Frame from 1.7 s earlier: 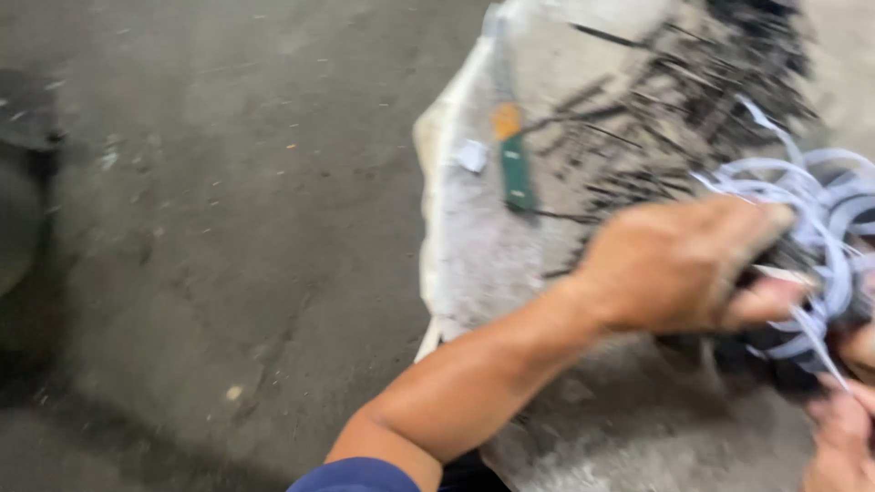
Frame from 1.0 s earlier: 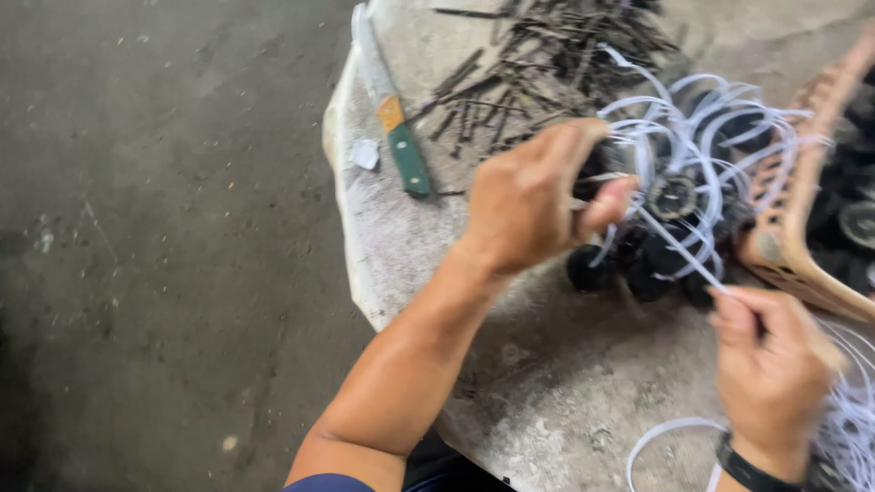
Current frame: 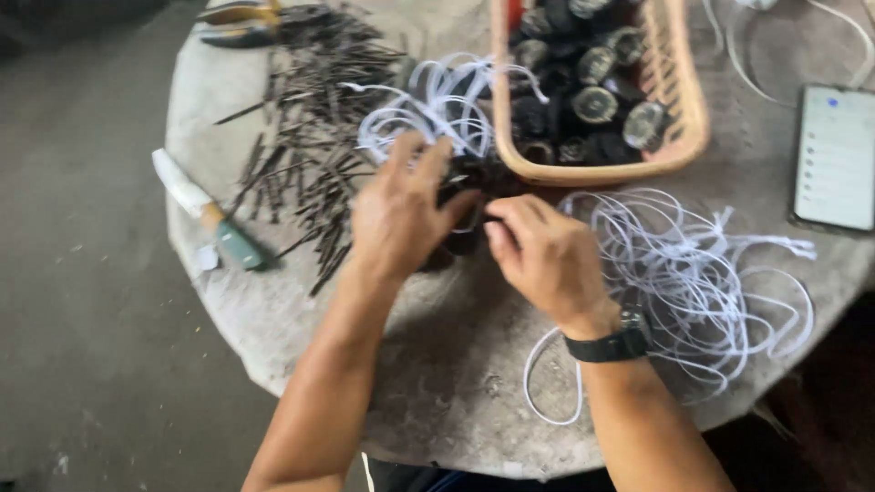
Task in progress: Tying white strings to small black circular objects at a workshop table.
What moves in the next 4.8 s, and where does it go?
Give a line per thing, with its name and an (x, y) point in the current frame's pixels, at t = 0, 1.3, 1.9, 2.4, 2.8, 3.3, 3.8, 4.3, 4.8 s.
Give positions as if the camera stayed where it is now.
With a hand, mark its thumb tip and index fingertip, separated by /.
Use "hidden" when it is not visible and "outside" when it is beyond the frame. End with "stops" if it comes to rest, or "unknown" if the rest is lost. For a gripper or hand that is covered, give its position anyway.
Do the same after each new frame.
black round disc: hidden hidden outside (561, 26) (496, 163) (556, 101) (556, 101) (556, 101) hidden
black round disc: hidden hidden hidden outside outside outside outside (510, 163) (488, 190)
dark-handled needle tool: (461, 230) (434, 185) hidden hidden hidden hidden hidden hidden hidden
left hand: (474, 201)/(448, 146) (456, 176)/(428, 153) (457, 200)/(443, 156) (402, 157)/(408, 153) (456, 185)/(455, 181) (439, 175)/(442, 176) (434, 180)/(438, 174) (460, 200)/(463, 202) (474, 203)/(469, 206)
right hand: (489, 224)/(488, 210) (660, 147)/(638, 141) (596, 20)/outside (594, 25)/outside (506, 184)/(514, 135) (573, 66)/(568, 47) outside (541, 171)/(565, 160) (518, 203)/(550, 197)

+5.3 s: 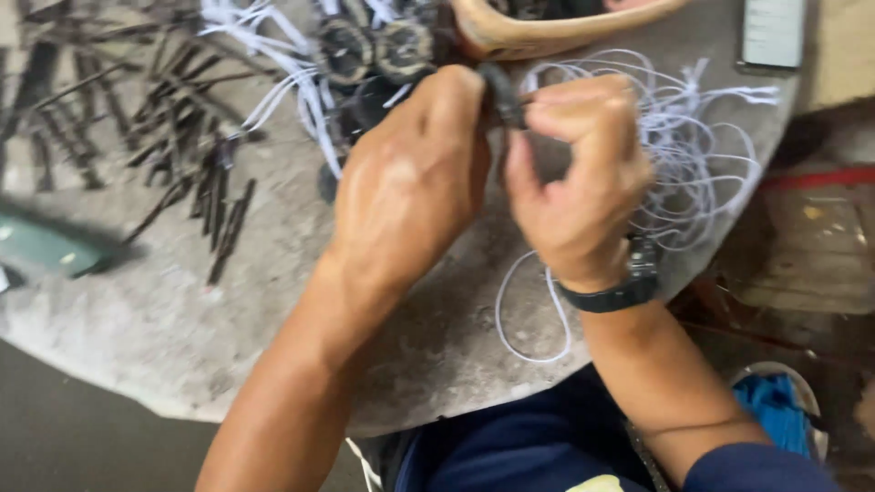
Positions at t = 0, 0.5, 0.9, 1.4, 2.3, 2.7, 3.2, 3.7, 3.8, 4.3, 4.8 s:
black round disc: (502, 96) (526, 115) (521, 113) (538, 118) (591, 165) (551, 114) (582, 141) (589, 138) (561, 126) (573, 35) (572, 36)
white string loop: hidden (577, 236) (577, 236) (784, 206) (714, 222) (698, 119) (654, 202) (650, 163) (621, 146) (611, 48) (615, 50)
left hand: (484, 137)/(468, 124) (502, 142)/(487, 124) (492, 139)/(486, 120) (506, 130)/(500, 134) (565, 180)/(557, 185) (529, 140)/(526, 155) (565, 154)/(546, 189) (553, 184)/(574, 161) (532, 185)/(547, 157) (271, 28)/(293, 38) (159, 84)/(104, 68)
right hand: (521, 127)/(540, 123) (579, 167)/(589, 130) (648, 239)/(636, 226) outside/(777, 200) (842, 174)/(820, 144) (860, 94)/(856, 68) (614, 214)/(645, 150) (609, 137)/(610, 114) (587, 121)/(587, 97) (597, 57)/(584, 26) (588, 44)/(580, 27)

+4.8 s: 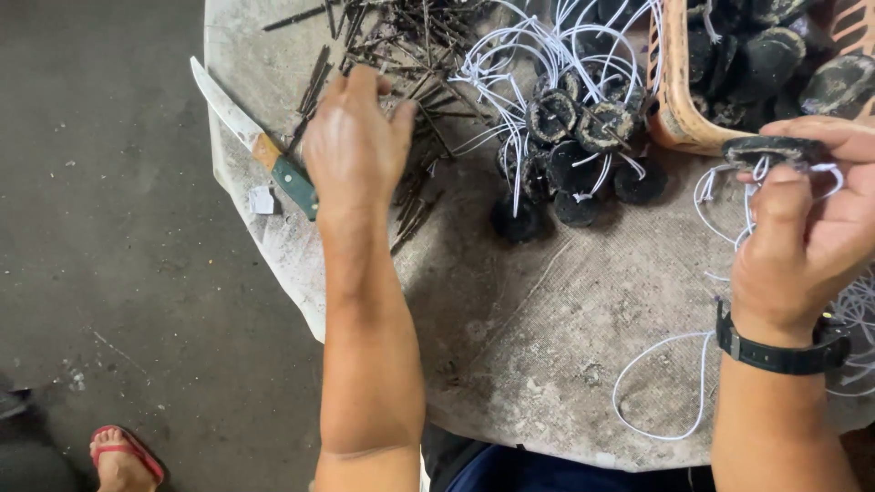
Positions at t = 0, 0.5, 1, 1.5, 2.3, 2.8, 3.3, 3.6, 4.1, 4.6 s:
black round disc: (775, 150) (748, 147) (759, 155) (759, 156) (758, 155) (753, 153) (758, 152) (785, 153) (830, 135) (820, 122)
white string loop: (818, 172) (794, 164) (813, 176) (819, 174) (816, 168) (813, 165) (822, 164) (857, 167) (857, 154) outside
dark-handled needle tool: hidden hidden hidden hidden hidden hidden hidden (431, 223) (666, 175) (683, 203)
left hand: (411, 106)/(383, 88) (354, 71)/(350, 75) (378, 25)/(376, 41) (357, 59)/(361, 69) outside outside/(418, 5) (412, 193)/(408, 193) (427, 236)/(427, 220) (689, 155)/(685, 166) (700, 170)/(709, 179)
right hand: (788, 159)/(781, 142) (764, 159)/(766, 138) (781, 168)/(781, 147) (784, 168)/(782, 148) (786, 176)/(777, 146) (782, 171)/(773, 145) (787, 168)/(786, 141) (821, 162)/(813, 139) outside/(874, 114) (838, 147)/(870, 100)

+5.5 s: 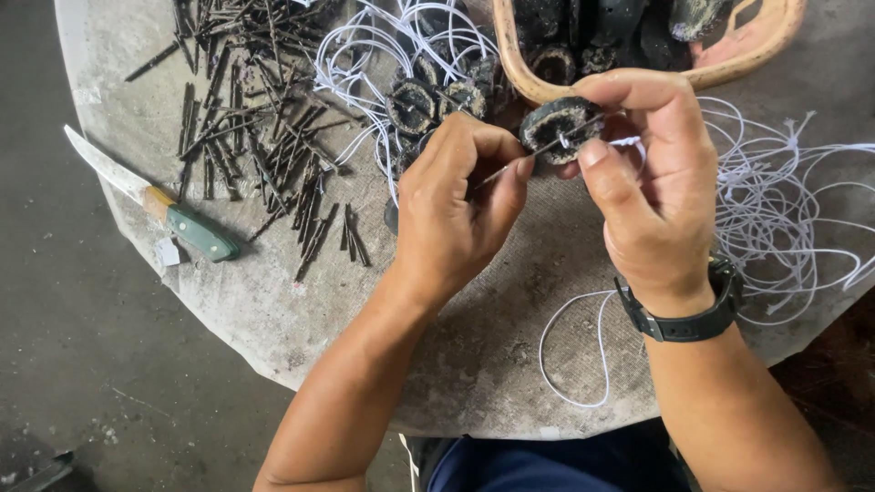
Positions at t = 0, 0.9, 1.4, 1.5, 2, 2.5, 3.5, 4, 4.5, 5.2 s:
black round disc: (562, 130) (557, 148) (474, 94) (414, 76) (311, 55) outside hidden hidden (449, 45) (449, 45)
black round disc: hidden hidden hidden hidden hidden hidden hidden outside (583, 119) (561, 139)
white string loop: (622, 142) (617, 164) (506, 157) (483, 140) (437, 121) (299, 52) hidden hidden hidden hidden
dark-handled needle tool: (479, 187) (496, 183) (438, 222) (417, 207) (371, 186) (249, 128) (419, 107) hidden hidden hidden
thin dark stick: (554, 142) (543, 155) (449, 103) hidden hidden hidden hidden hidden hidden hidden
left hand: (521, 157)/(514, 167) (537, 168)/(537, 176) (421, 121)/(441, 130) (369, 106)/(419, 97) (291, 91)/(319, 114) (120, 27)/(169, 49) (441, 75)/(407, 49) (361, 71)/(387, 76) (505, 146)/(505, 152) (542, 173)/(526, 168)
right hand: (588, 141)/(590, 100) (576, 161)/(590, 124) (523, 198)/(519, 190) (523, 194)/(535, 187) (556, 185)/(537, 182) (560, 175)/(546, 138) unknown

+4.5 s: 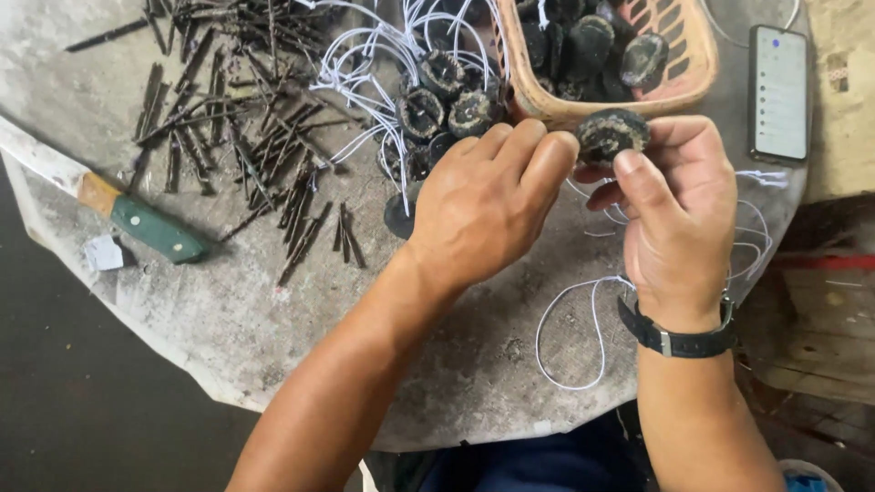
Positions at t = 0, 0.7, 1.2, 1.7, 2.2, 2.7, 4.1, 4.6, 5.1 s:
black round disc: (611, 137) (608, 147) (579, 154) (584, 142) (543, 102) (562, 115) (647, 197) (625, 185) (674, 251)
white string loop: (571, 332) (571, 332) (571, 332) (571, 332) (571, 332) (578, 327) (677, 247) (681, 233) (757, 275)
left hand: (556, 152)/(553, 158) (572, 181)/(561, 176) (568, 180)/(545, 179) (564, 153)/(555, 152) (523, 116)/(508, 117) (549, 119)/(527, 132) (639, 211)/(633, 228) (619, 195)/(611, 217) (661, 258)/(642, 275)
right hand: (628, 150)/(643, 138) (618, 178)/(633, 172) (596, 180)/(604, 178) (599, 187)/(616, 160) (830, 201)/(814, 179) (609, 283)/(617, 283) (704, 275)/(701, 272) (734, 288)/(707, 259) outside

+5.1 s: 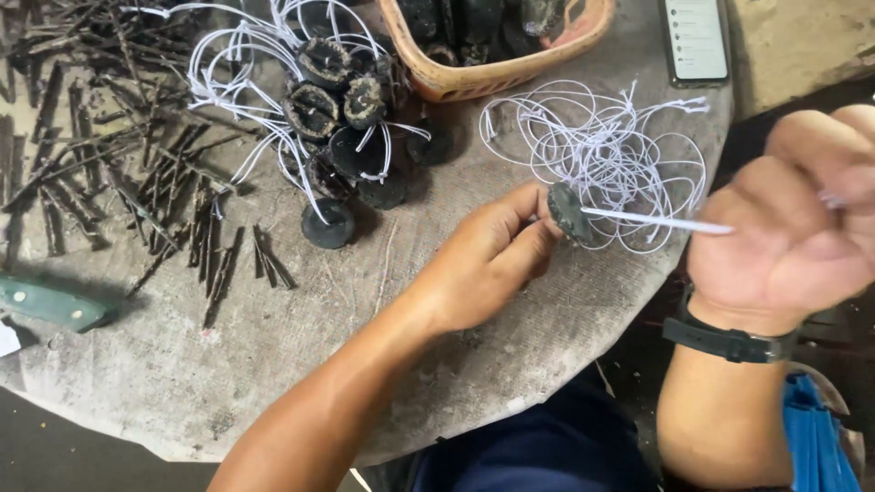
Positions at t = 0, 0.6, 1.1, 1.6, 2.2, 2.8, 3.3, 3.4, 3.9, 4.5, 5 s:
black round disc: (570, 215) (568, 209) (576, 192) (584, 181) (537, 211) (542, 208) (543, 190) (533, 193) (547, 190) (549, 186) (537, 189)
white string loop: (656, 221) (552, 275) (570, 220) (582, 205) (547, 233) (560, 221) (571, 192) (558, 196) (572, 189) (569, 189) (548, 195)
dark-handled needle tool: hidden hidden hidden hidden hidden hidden (455, 190) (449, 187) (481, 192) (496, 204) (490, 211)
thin dark stick: hidden hidden hidden hidden hidden hidden (490, 165) (496, 179) (546, 189) (547, 190) hidden
left hand: (559, 223)/(544, 245) (544, 231)/(537, 241) (548, 247)/(549, 239) (476, 173)/(473, 168) (260, 270)/(246, 278) (214, 245)/(203, 239) (493, 185)/(491, 138) (496, 178)/(483, 160) (534, 191)/(514, 196) (541, 196)/(509, 209) (536, 208)/(500, 213)
right hand: (864, 175)/outside (568, 223)/(573, 194) (593, 202)/(590, 186) (608, 195)/(599, 180) (563, 220)/(544, 207) (570, 210)/(546, 194) (572, 187)/(548, 160) (562, 191)/(537, 165) (576, 186)/(549, 165) (570, 192)/(548, 169) (555, 204)/(535, 177)

